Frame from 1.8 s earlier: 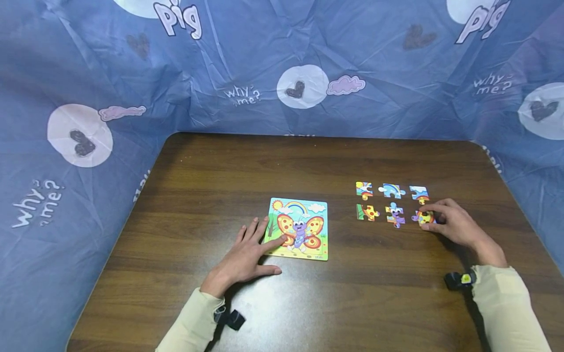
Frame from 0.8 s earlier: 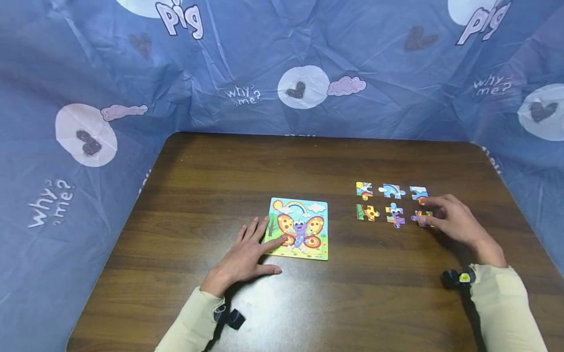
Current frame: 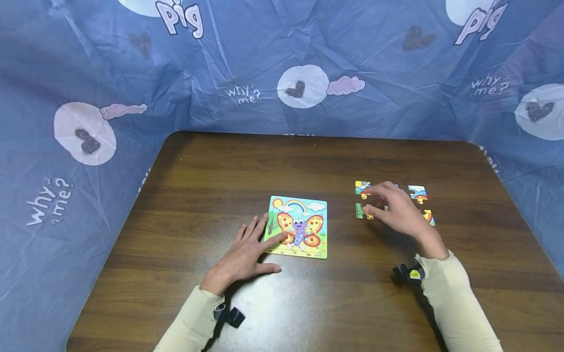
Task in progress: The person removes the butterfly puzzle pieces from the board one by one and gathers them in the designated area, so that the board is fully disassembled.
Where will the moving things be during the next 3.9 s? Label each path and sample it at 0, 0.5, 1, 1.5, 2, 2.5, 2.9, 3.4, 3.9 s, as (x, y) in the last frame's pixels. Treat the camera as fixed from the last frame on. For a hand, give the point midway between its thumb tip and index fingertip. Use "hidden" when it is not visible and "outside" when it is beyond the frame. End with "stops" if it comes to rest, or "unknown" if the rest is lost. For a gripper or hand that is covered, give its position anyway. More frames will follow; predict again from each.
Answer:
left hand: (282, 247) (282, 253) (280, 264) stops
right hand: (356, 200) (312, 212) (283, 226) (276, 232) stops

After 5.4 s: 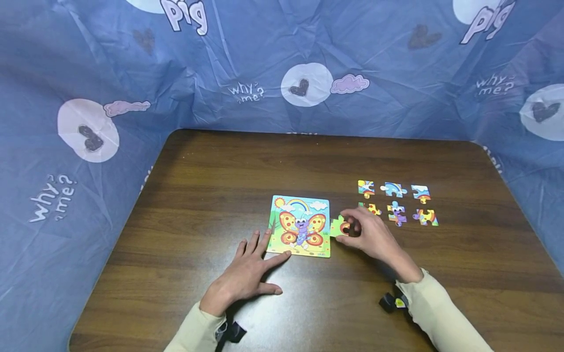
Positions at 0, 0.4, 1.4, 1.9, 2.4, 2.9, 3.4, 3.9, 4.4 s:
green corner puzzle piece: (339, 227) (356, 233) (369, 242) stops
right hand: (333, 224) (349, 230) (362, 238) (362, 239) (363, 238) (363, 237) (359, 225) (327, 220) (298, 234)

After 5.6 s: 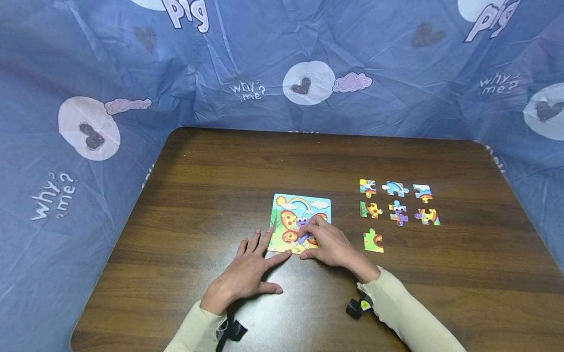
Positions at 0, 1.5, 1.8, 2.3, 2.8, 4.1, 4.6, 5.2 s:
purple butterfly belly puzzle piece: (300, 243) (300, 242) (301, 241) (303, 238) (322, 235) (391, 233) (405, 239) (405, 245)
right hand: (296, 243) (295, 241) (296, 240) (298, 237) (316, 231) (382, 229) (397, 235) (397, 240)

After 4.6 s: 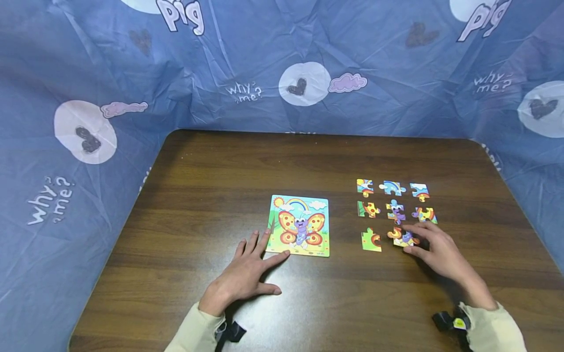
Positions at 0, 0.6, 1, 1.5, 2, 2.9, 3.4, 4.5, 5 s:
right hand: (394, 234) (395, 240) (394, 241) (393, 240) (393, 231) (341, 214) (311, 229) (306, 243) (306, 243)

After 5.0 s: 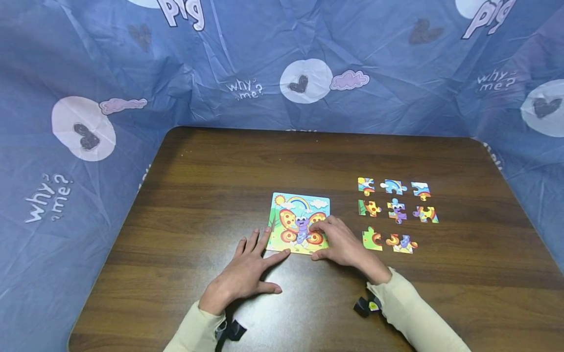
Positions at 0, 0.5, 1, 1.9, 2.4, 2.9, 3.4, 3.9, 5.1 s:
orange wing corner puzzle piece: (319, 243) (318, 243) (318, 243) (350, 231) (387, 227) (423, 232) (443, 237) (441, 243) (436, 248)
right hand: (307, 242) (307, 242) (309, 244) (338, 232) (373, 227) (407, 230) (425, 236) (424, 241) (419, 246)

